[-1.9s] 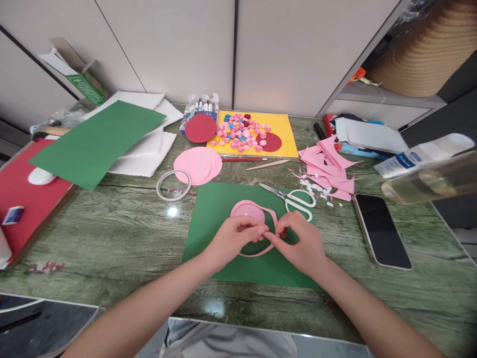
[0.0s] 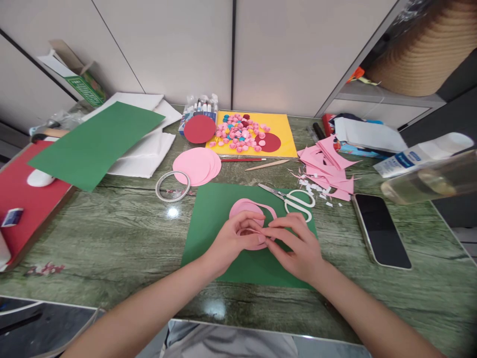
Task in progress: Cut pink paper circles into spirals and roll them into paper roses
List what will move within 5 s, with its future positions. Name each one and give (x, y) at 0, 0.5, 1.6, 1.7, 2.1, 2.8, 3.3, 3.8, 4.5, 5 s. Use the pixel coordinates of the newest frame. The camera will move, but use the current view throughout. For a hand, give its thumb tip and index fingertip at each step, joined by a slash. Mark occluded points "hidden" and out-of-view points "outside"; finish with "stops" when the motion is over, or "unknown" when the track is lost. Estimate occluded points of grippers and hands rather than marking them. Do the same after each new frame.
left hand: (268, 240)/(265, 221) (269, 240)/(266, 220) (269, 241)/(264, 221) (268, 241)/(264, 220) (272, 245)/(268, 224) (273, 248)/(270, 227) (274, 253)/(272, 230) (270, 244)/(268, 224) stops
right hand: (270, 236)/(263, 234) (272, 232)/(265, 231) (269, 235)/(258, 232) (271, 236)/(257, 231) (270, 232)/(271, 239) (269, 235)/(273, 242) (271, 236)/(272, 245) (270, 235)/(266, 235) (272, 237)/(261, 233) (271, 236)/(267, 238)

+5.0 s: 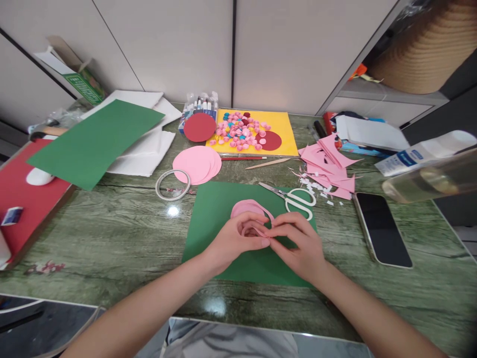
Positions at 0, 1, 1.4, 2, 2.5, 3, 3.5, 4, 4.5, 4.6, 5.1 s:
right hand: (271, 234)/(268, 237) (271, 235)/(258, 233) (269, 236)/(275, 246) (269, 233)/(268, 235) (270, 232)/(265, 235) (266, 236)/(275, 244) (271, 234)/(267, 234) (273, 235)/(266, 235) (271, 234)/(259, 231) (271, 233)/(261, 231) (266, 235)/(271, 241)

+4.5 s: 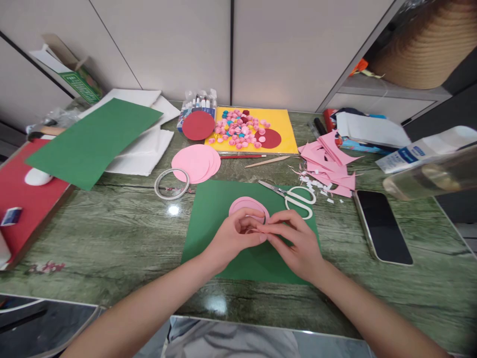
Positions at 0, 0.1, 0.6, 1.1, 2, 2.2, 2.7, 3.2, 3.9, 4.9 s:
left hand: (269, 236)/(265, 218) (269, 237)/(265, 219) (273, 243)/(268, 225) (267, 235)/(263, 218) (274, 246)/(270, 227) (271, 241)/(266, 223) (269, 238)/(265, 221) (275, 244)/(271, 226) (269, 236)/(263, 220) (269, 237)/(264, 221)
right hand: (271, 232)/(259, 229) (270, 231)/(260, 230) (266, 234)/(270, 239) (268, 233)/(257, 230) (266, 234)/(272, 241) (267, 233)/(267, 236) (270, 233)/(259, 230) (269, 233)/(273, 242) (268, 234)/(256, 230) (266, 233)/(267, 236)

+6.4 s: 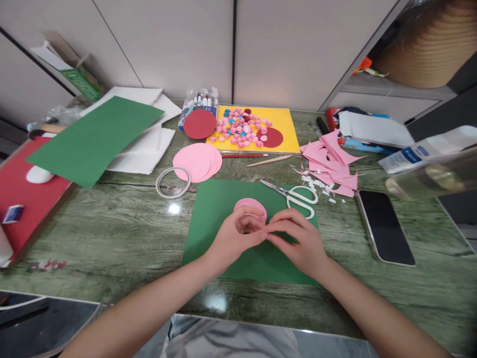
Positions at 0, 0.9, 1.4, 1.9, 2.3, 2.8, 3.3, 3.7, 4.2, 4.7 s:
left hand: (268, 233)/(263, 218) (274, 242)/(272, 228) (269, 233)/(263, 218) (270, 235)/(265, 221) (271, 235)/(266, 221) (267, 232)/(263, 219) (271, 235)/(266, 221) (269, 233)/(263, 217) (273, 236)/(267, 222) (271, 234)/(262, 217)
right hand: (269, 232)/(265, 232) (268, 235)/(271, 240) (269, 231)/(260, 226) (268, 232)/(269, 232) (269, 231)/(269, 232) (271, 231)/(259, 224) (269, 231)/(266, 232) (270, 233)/(257, 226) (272, 230)/(271, 235) (271, 233)/(261, 227)

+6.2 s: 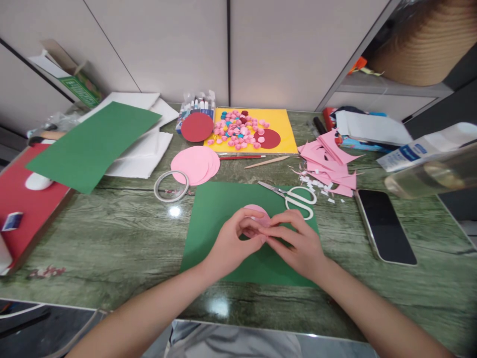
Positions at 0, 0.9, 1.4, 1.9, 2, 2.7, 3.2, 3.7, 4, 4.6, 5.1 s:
left hand: (268, 237)/(265, 221) (267, 240)/(263, 221) (267, 239)/(265, 222) (270, 239)/(265, 222) (268, 236)/(261, 220) (270, 242)/(267, 225) (267, 238)/(263, 222) (269, 240)/(264, 223) (274, 245)/(267, 227) (266, 237)/(260, 221) (270, 242)/(265, 225)
right hand: (269, 234)/(262, 231) (267, 237)/(258, 234) (266, 234)/(265, 235) (267, 233)/(267, 237) (267, 233)/(264, 233) (266, 236)/(267, 239) (268, 236)/(258, 232) (266, 236)/(268, 237) (265, 237)/(270, 242) (268, 235)/(256, 230) (265, 236)/(266, 239)

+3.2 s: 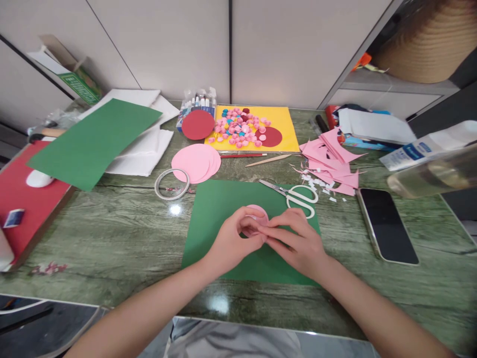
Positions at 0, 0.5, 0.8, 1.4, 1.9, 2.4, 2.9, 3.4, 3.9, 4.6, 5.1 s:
pink paper spiral: (255, 220) (255, 220) (254, 218) (253, 219) (254, 222) (250, 228) stops
right hand: (269, 234)/(259, 230) (268, 234)/(269, 236) (267, 236)/(271, 240) (269, 233)/(257, 228) (266, 235)/(267, 237) (267, 238)/(256, 233) (267, 234)/(268, 238) (267, 234)/(257, 229) (266, 234)/(271, 238) (267, 237)/(261, 234) (266, 237)/(268, 235)

